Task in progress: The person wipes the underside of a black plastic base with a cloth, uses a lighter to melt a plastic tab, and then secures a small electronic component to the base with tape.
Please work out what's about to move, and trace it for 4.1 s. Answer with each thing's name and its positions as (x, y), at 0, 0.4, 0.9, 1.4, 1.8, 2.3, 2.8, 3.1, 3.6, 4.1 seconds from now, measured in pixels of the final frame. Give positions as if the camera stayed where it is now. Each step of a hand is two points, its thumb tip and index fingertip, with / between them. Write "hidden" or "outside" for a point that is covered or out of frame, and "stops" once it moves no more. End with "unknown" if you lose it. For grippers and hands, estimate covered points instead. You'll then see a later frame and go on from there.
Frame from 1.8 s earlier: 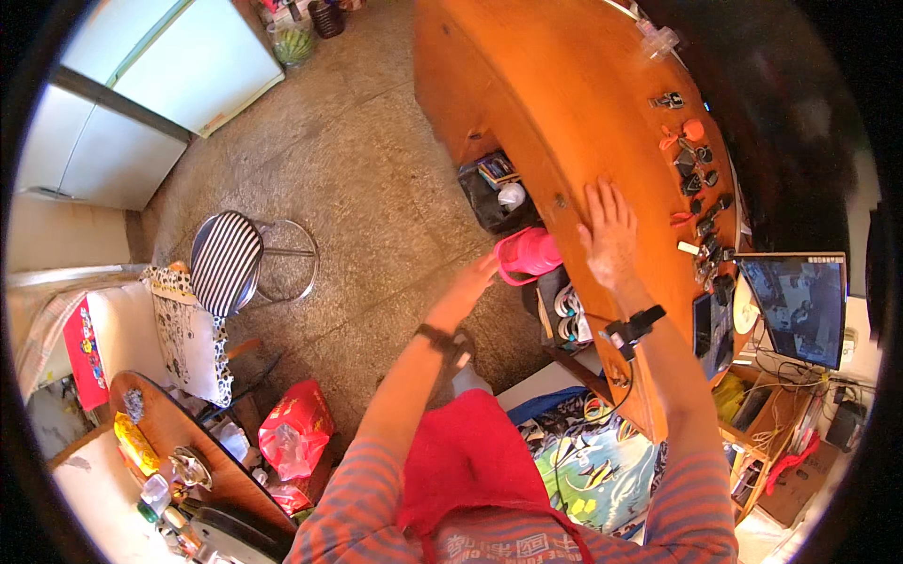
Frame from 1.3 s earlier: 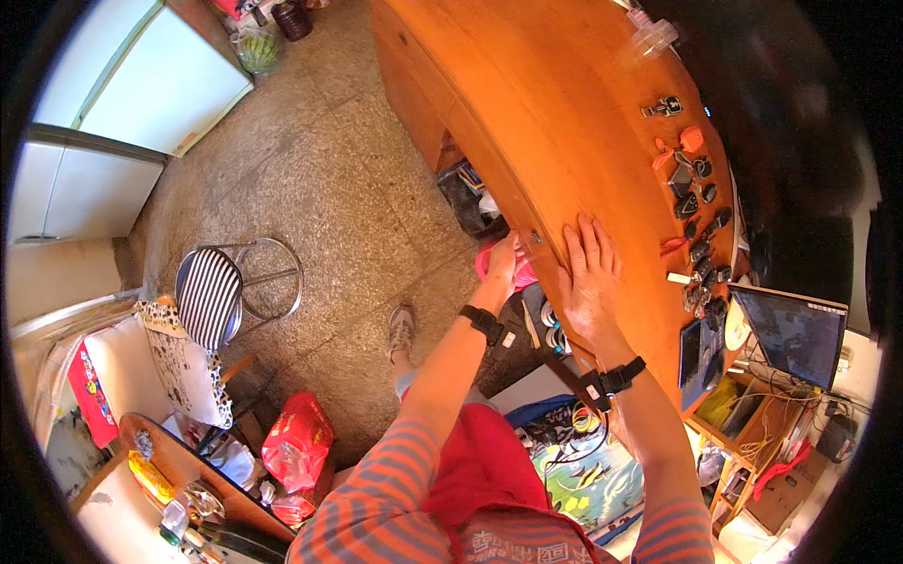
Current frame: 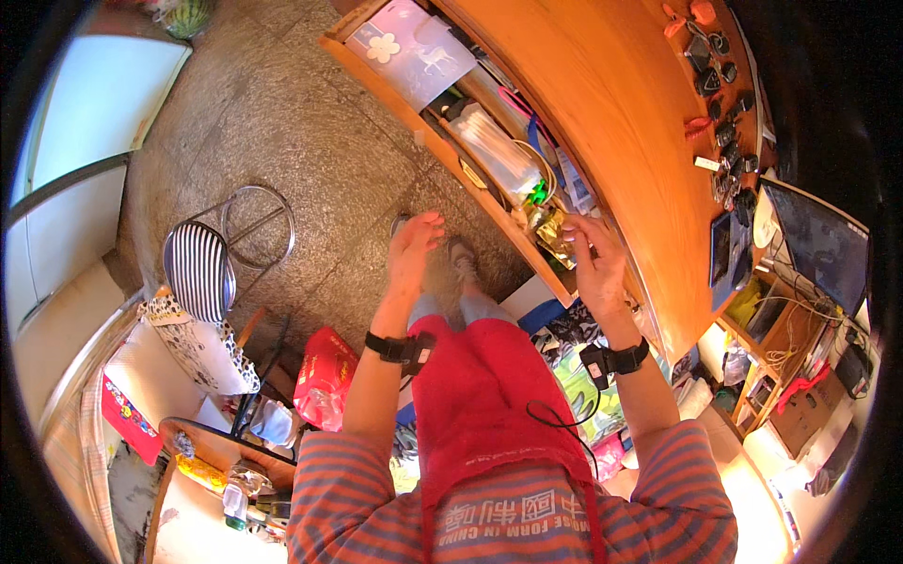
clear packet of white sticks: (495, 149) (490, 146) (548, 173) (521, 189) (545, 191) (545, 191) (545, 191) (545, 191) (545, 191) hidden
lilac box with flower and deer print: (411, 52) (411, 52) (411, 52) (408, 47) (420, 43) (422, 41) (429, 56) stops
yellowish tape roll: hidden hidden hidden hidden (434, 87) (461, 97) (492, 109) (501, 162) (350, 377) (404, 506)
left hand: (428, 218)/(437, 211) (437, 196)/(444, 185) (420, 155)/(426, 136) (429, 95)/(426, 27) (421, 76)/(406, 9) (433, 81)/(411, 20) (430, 99)/(415, 49) (431, 149)/(423, 117) (339, 393)/(345, 360) (405, 501)/(396, 507)
right hand: (578, 229)/(571, 215) (513, 194)/(506, 162) (565, 207)/(561, 191) (521, 217)/(526, 182) (438, 105)/(440, 111) (435, 86)/(436, 89) (498, 118)/(488, 126) (509, 161)/(501, 161) (408, 427)/(385, 420) (485, 555)/(479, 558)

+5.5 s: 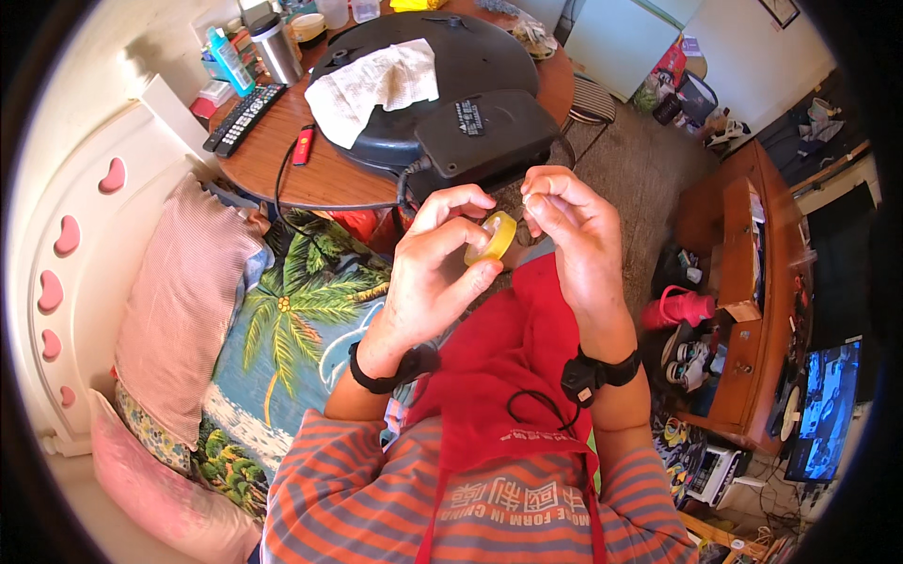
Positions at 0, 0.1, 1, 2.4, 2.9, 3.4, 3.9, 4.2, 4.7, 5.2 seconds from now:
yellowish tape roll: (491, 240) (500, 237) (573, 201) (611, 222) (611, 229) (702, 293) (691, 389) (681, 323) (658, 297) (627, 214)
left hand: (498, 271)/(483, 249) (505, 265)/(489, 246) (568, 230)/(572, 208) (570, 215)/(575, 209) (573, 226)/(575, 221) (486, 239)/(478, 247) (680, 401)/(673, 374) (690, 373)/(679, 380) (691, 372)/(677, 385) (490, 242)/(488, 251)
right hand: (534, 201)/(529, 199) (543, 199)/(537, 197) (624, 213)/(618, 206) (603, 254)/(618, 234) (602, 258)/(618, 236) (677, 336)/(704, 305) (765, 455)/(763, 446) (642, 377)/(673, 382) (663, 322)/(663, 319) (646, 220)/(643, 211)

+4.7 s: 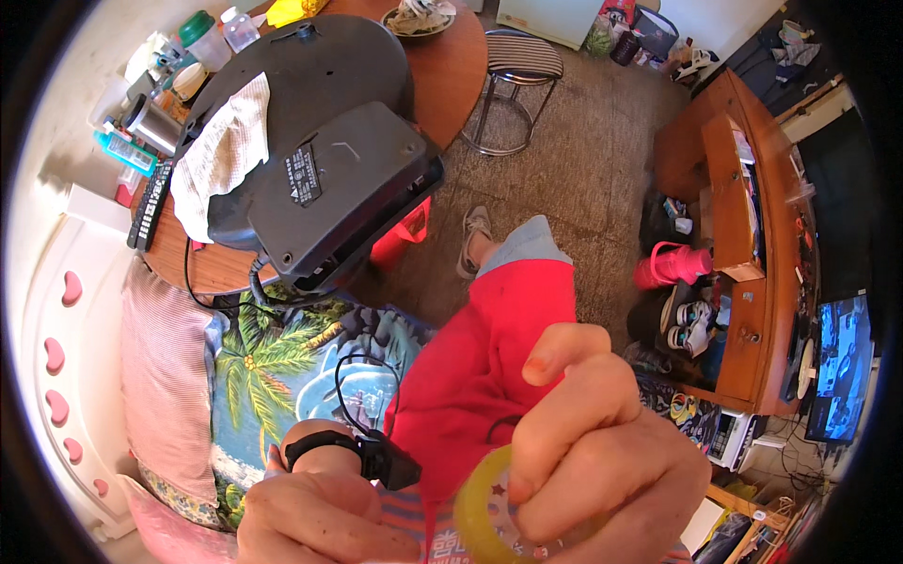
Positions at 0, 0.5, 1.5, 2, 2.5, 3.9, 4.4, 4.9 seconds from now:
yellowish tape roll: (508, 508) (546, 257) (524, 280) (577, 269) (613, 211) (617, 173) (627, 208) (588, 237)
small scrap of clear tape: hidden hidden (233, 277) outside (409, 11) hidden hidden hidden
left hand: outside (329, 366)/(327, 381) (215, 271)/(219, 278) outside (394, 13)/(393, 9) (542, 35)/(546, 24) (621, 207)/(611, 168) (553, 182)/(554, 184)
right hand: (510, 540)/(528, 517) (578, 257)/(573, 242) (545, 263)/(537, 248) (592, 255)/(589, 244) (625, 198)/(619, 196) (624, 155)/(616, 149) (620, 194)/(619, 175) (567, 245)/(582, 207)

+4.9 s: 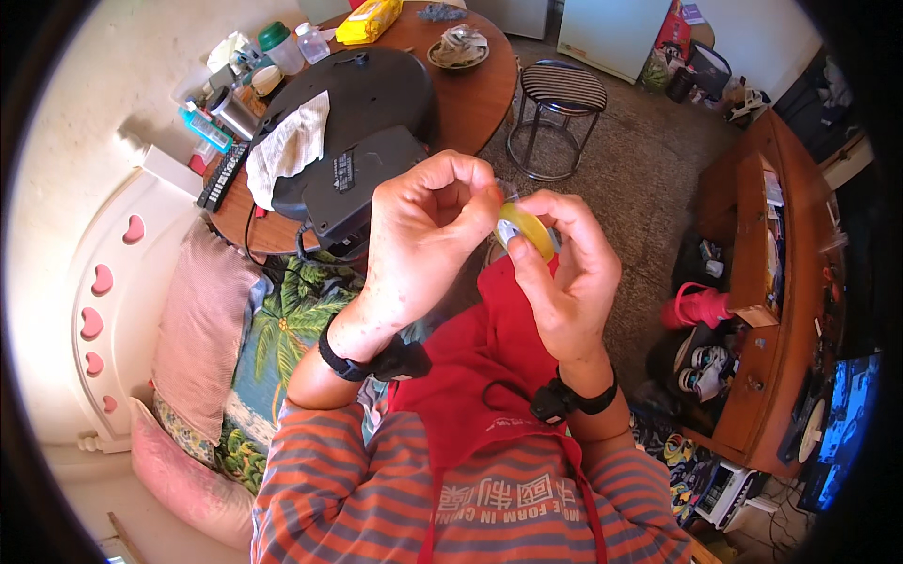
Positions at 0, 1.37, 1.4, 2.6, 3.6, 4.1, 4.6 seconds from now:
yellowish tape roll: (525, 234) (468, 260) (468, 262) (505, 260) (515, 225) (506, 224) (494, 221)
left hand: (494, 190)/(493, 191) (420, 208)/(416, 209) (418, 207)/(415, 208) (408, 209)/(420, 194) (447, 255)/(455, 224) (439, 244)/(458, 223) (427, 230)/(442, 210)
right hand: (509, 239)/(518, 210) (458, 256)/(467, 240) (457, 257)/(465, 241) (482, 256)/(484, 229) (487, 199)/(498, 195) (479, 197)/(480, 198) (471, 193)/(471, 196)

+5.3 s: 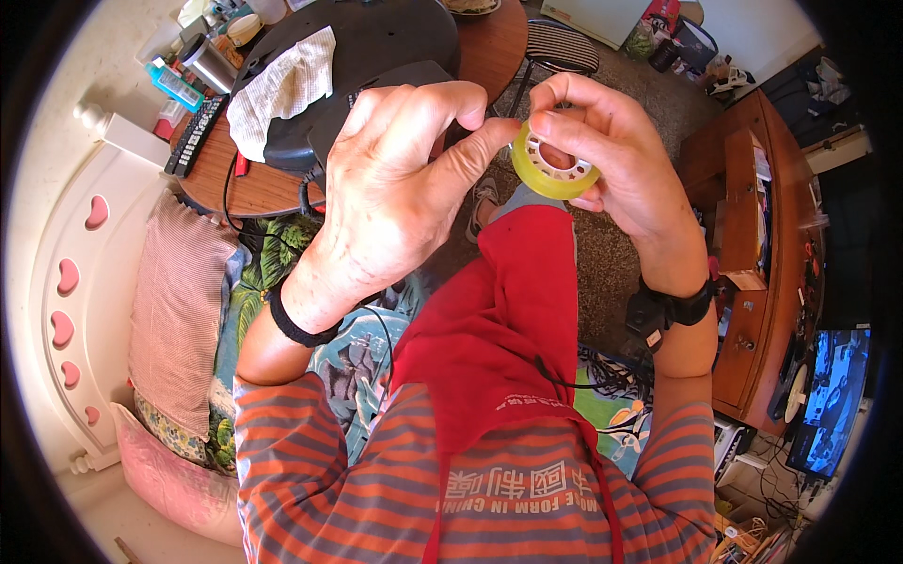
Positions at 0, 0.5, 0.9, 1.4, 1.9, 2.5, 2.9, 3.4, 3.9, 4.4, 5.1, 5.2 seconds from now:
yellowish tape roll: (556, 157) (555, 166) (560, 175) (566, 185) (584, 198) (603, 260) (675, 471) (689, 477) (678, 477) (680, 433) (730, 398) (731, 391)
short strip of clear tape: hidden (501, 150) (510, 163) (517, 171) (525, 182) (528, 232) hidden hidden hidden hidden (454, 316) (450, 315)
left hand: (449, 150)/(503, 121) (469, 168)/(470, 130) (476, 172)/(496, 145) (485, 174)/(498, 162) (486, 179)/(499, 173) (476, 206)/(485, 202) (593, 552)/outside outside outside (488, 562)/(405, 543) (480, 395)/(333, 309) (460, 380)/(354, 297)
right hand: (536, 119)/(530, 123) (536, 125)/(536, 121) (545, 132)/(545, 125) (552, 142)/(549, 133) (570, 154)/(556, 146) (589, 199)/(574, 179) (677, 510)/(695, 473) (735, 517)/(736, 500) (728, 517)/(721, 509) (716, 519)/(619, 479) (693, 514)/(578, 516) (694, 520)/(589, 517)

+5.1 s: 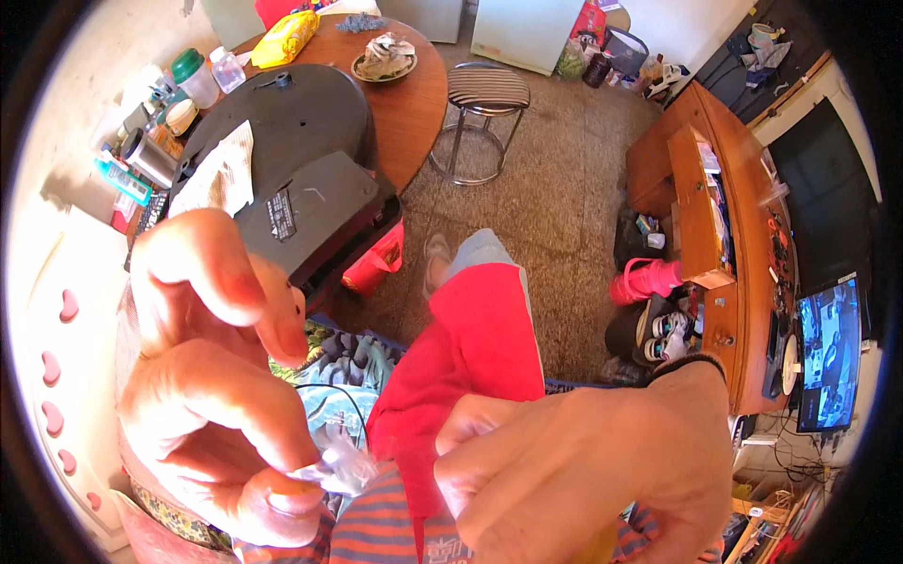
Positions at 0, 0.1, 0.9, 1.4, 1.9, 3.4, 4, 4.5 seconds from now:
yellowish tape roll: (593, 544) (580, 544) (470, 293) (455, 271) (443, 114) hidden (315, 150) (315, 150)
short strip of clear tape: (340, 464) (335, 465) (438, 357) (456, 338) (367, 274) (256, 229) (276, 220) (288, 221)
small black label with white print: (281, 214) (281, 214) (281, 214) (281, 214) (281, 214) (283, 216) (231, 267) (293, 291)
left hand: (346, 538)/(255, 454) (335, 525)/(267, 447) (417, 358)/(427, 352) (439, 343)/(444, 341) (341, 299)/(363, 271) (246, 239)/(236, 221) (268, 235)/(248, 224) (279, 237)/(260, 225)
right hand: outside outside (484, 253)/(470, 255) (481, 253)/(474, 219) (431, 118)/(441, 111) (313, 200)/(309, 185) (296, 239)/(294, 218) (346, 259)/(347, 229)

